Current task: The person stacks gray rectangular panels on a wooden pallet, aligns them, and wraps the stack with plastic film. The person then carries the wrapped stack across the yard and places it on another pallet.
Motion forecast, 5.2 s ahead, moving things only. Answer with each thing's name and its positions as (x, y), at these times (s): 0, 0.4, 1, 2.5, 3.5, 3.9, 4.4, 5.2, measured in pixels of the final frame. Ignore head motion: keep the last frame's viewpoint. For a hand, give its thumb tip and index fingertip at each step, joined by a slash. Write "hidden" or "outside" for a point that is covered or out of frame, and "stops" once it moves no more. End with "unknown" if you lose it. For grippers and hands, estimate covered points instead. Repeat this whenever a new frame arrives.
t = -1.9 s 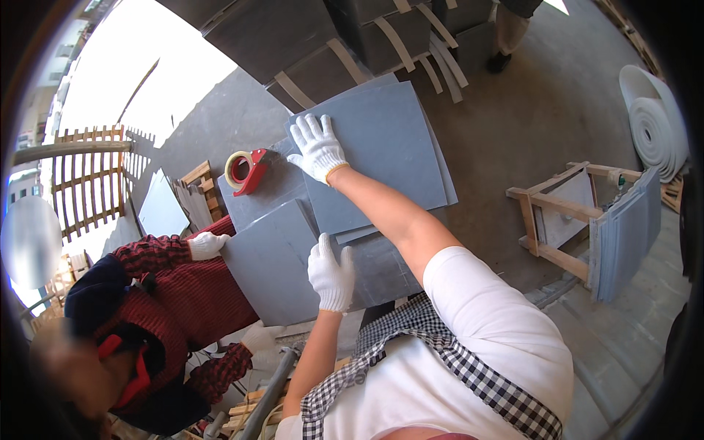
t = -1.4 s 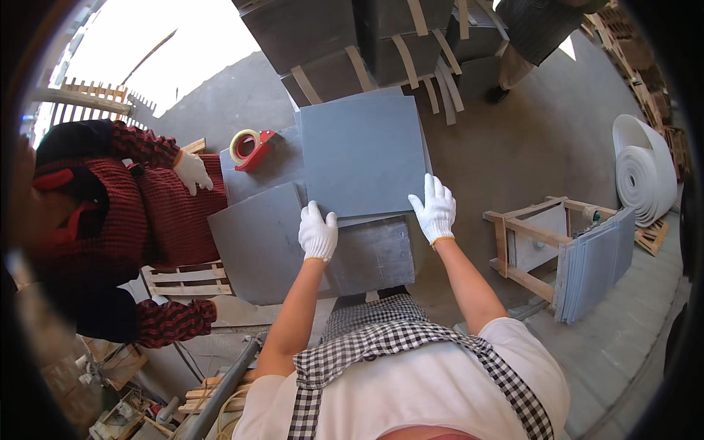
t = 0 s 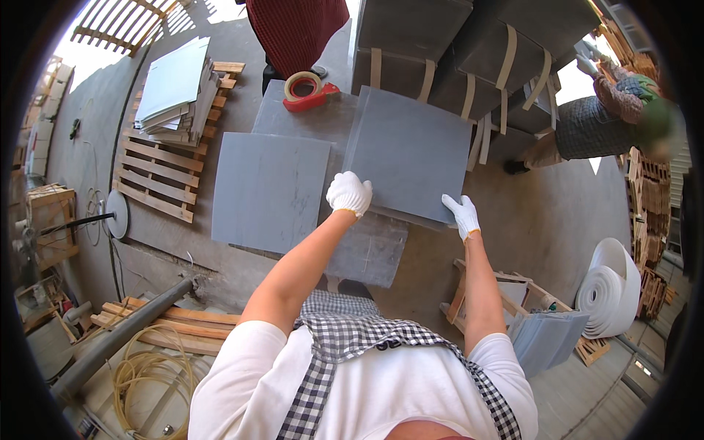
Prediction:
gray square panel: (411, 154) (418, 154) (435, 178) (360, 205) (380, 259) (386, 260) (389, 258) (369, 247)
left hand: (366, 184)/(349, 185) (366, 179)/(349, 184) (390, 216)/(377, 219) (354, 229)/(356, 223) (361, 291)/(341, 284) (356, 283)/(330, 280) (342, 270)/(324, 265) (318, 258)/(305, 257)
right hand: (444, 197)/(453, 197) (456, 188)/(450, 186) (457, 230)/(455, 221) (369, 234)/(378, 215) (412, 261)/(393, 249) (430, 270)/(407, 258) (439, 267)/(417, 258) (425, 251)/(415, 251)

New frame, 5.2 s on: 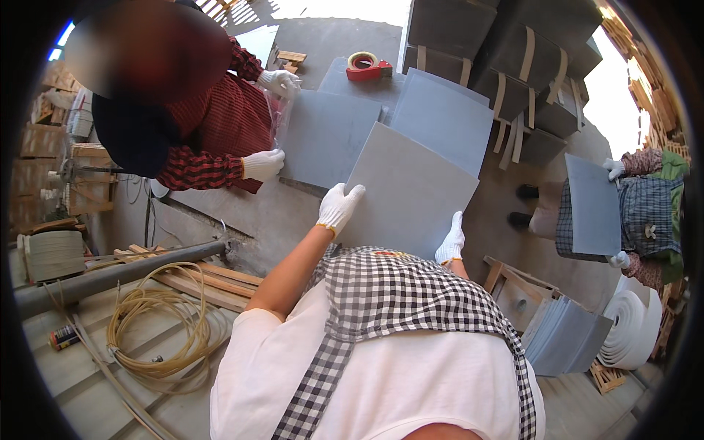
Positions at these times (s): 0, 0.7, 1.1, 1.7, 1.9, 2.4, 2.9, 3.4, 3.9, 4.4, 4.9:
gray square panel: (407, 196) (402, 190) (400, 190) (379, 180) (355, 175) (325, 168) (377, 150) (425, 148) (431, 151) (417, 138) (373, 127)
clear plastic film: (279, 119) (279, 119) (279, 119) (279, 119) (279, 119) (279, 119) (279, 119) (279, 119) (317, 124) (308, 125) (302, 134)
left hand: (362, 188)/(349, 193) (358, 177)/(345, 181) (354, 177)/(341, 181) (325, 169)/(322, 182) (302, 166)/(304, 176) (274, 155)/(275, 166) (317, 128)/(312, 130) (383, 121)/(383, 113) (342, 142)/(339, 135) (349, 160)/(350, 150) (340, 173)/(333, 154)
right hand: (457, 212)/(448, 217) (454, 214)/(445, 221) (454, 210)/(444, 216) (439, 181)/(430, 184) (416, 171)/(408, 176) (371, 162)/(369, 169) (418, 157)/(418, 157) (475, 171)/(478, 169) (479, 173)/(478, 171) (465, 156)/(461, 156) (418, 127)/(418, 129)

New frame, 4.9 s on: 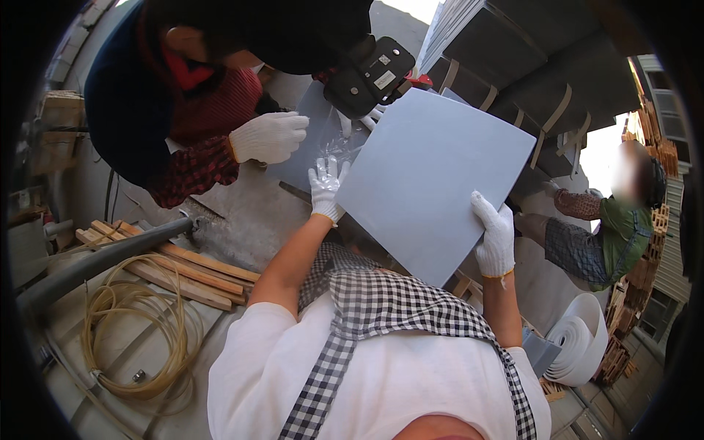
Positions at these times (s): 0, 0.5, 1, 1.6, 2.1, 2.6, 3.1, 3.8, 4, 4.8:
gray square panel: (435, 181) (402, 182) (389, 185) (381, 199) (357, 187) (346, 154) (345, 152) (347, 142) stops
gray square panel: (463, 122) (463, 122) (463, 122) (463, 122) (463, 122) (463, 122) (463, 122) (463, 122) (463, 122) (479, 157)
clear plastic film: (333, 148) (316, 171) (296, 150) (308, 147) (296, 130) hidden hidden hidden hidden hidden
left hand: (349, 184)/(345, 161) (341, 180)/(332, 161) (337, 179)/(322, 163) (336, 182)/(322, 166) (343, 194)/(330, 178) (356, 200)/(347, 184) (350, 212)/(338, 199) (344, 223)/(329, 218) (380, 211)/(369, 201) (421, 181)/(406, 164)
right hand: (477, 194)/(472, 191) (448, 182)/(444, 178) (434, 180)/(431, 175) (427, 195)/(421, 190) (394, 175)/(390, 172) (377, 151)/(374, 147) (379, 155)/(375, 153) (420, 179)/(415, 190) (466, 205)/(469, 208) (471, 204)/(473, 209)

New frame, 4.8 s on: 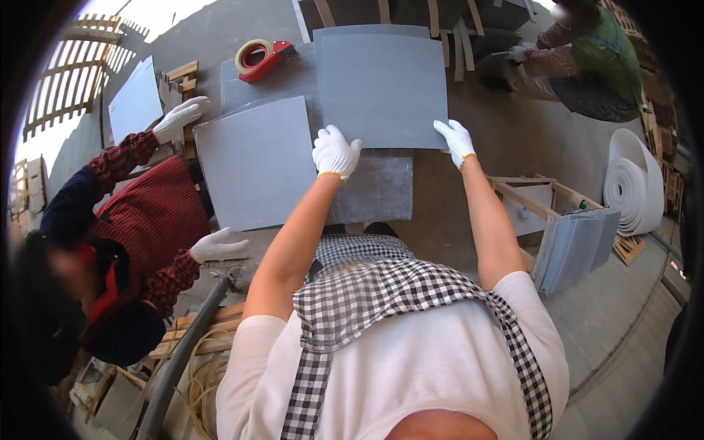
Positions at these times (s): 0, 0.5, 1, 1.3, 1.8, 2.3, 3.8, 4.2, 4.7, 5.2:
gray square panel: (384, 91) (388, 85) (422, 173) (434, 212) (405, 221) (397, 211) (391, 180) (380, 181) (376, 190) (358, 213)
gray square panel: hidden hidden (372, 78) (372, 78) (372, 78) (372, 78) (383, 84) (396, 105) (447, 99) (490, 145)
left hand: (358, 142)/(333, 136) (352, 131)/(330, 136) (357, 156)/(346, 153) (366, 171)/(367, 186) (345, 209)/(347, 225) (349, 223)/(346, 236) (361, 235)/(363, 240) (369, 239)/(365, 242) (367, 231)/(362, 236) (358, 208)/(355, 221)
right hand: (435, 122)/(445, 121) (429, 107)/(426, 114) (476, 201)/(468, 193) (477, 247)/(470, 237) (439, 242)/(435, 234) (430, 230)/(428, 222) (427, 75)/(424, 77) (440, 60)/(435, 61) (487, 77)/(488, 75) (542, 153)/(536, 145)

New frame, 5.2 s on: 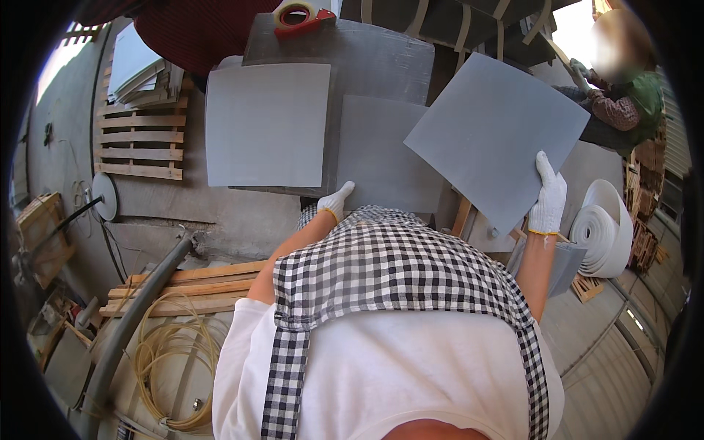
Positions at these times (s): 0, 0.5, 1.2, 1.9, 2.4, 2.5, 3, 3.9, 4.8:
gray square panel: (387, 152) (414, 145) stops
gray square panel: (497, 137) (468, 151) (440, 150) (414, 115) (351, 118) (357, 121) (413, 120) (344, 127) (277, 111)
left hand: (350, 180)/(341, 195) (336, 177)/(334, 187) (421, 107)/(404, 89) (436, 164)/(408, 127) (328, 121)/(331, 113) (310, 119)/(317, 109) (320, 87)/(330, 90) (262, 157)/(292, 146) (297, 168)/(290, 151)
right hand: (541, 153)/(536, 149) (502, 163)/(497, 159) (470, 155)/(464, 154) (448, 140)/(413, 132) (401, 129)/(393, 131) (418, 133)/(402, 131) (482, 147)/(474, 139) (386, 116)/(379, 113) (302, 107)/(301, 110)

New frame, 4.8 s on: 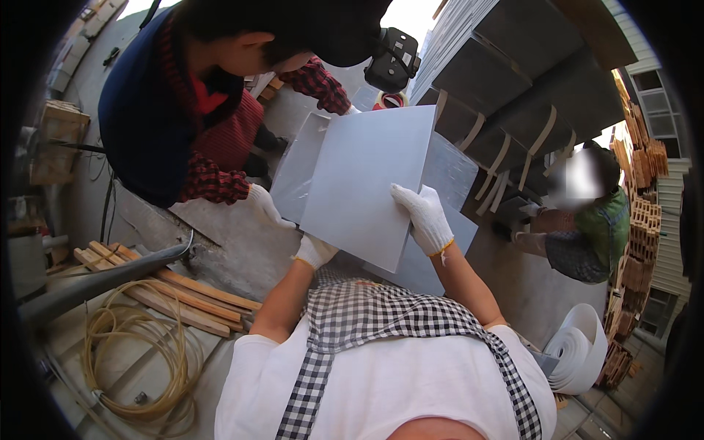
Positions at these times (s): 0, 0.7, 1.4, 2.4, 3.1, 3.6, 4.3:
gray square panel: (368, 181) (338, 179) (335, 180) (321, 175) (324, 183) (388, 192) (389, 191)
stack of gray panels: (299, 176) (299, 176) (299, 176) (380, 160) (449, 211) (547, 336) (534, 425)
left hand: (344, 231)/(344, 215) (346, 246)/(345, 236) (316, 220)/(317, 233) (276, 180)/(273, 181) (303, 205)/(274, 179) (381, 227)/(353, 187) (365, 222)/(409, 231)
right hand: (395, 188)/(388, 189) (364, 191)/(361, 189) (385, 193)/(393, 195) (339, 234)/(367, 217) (345, 243)/(365, 217) (345, 268)/(377, 235) (347, 262)/(396, 233)

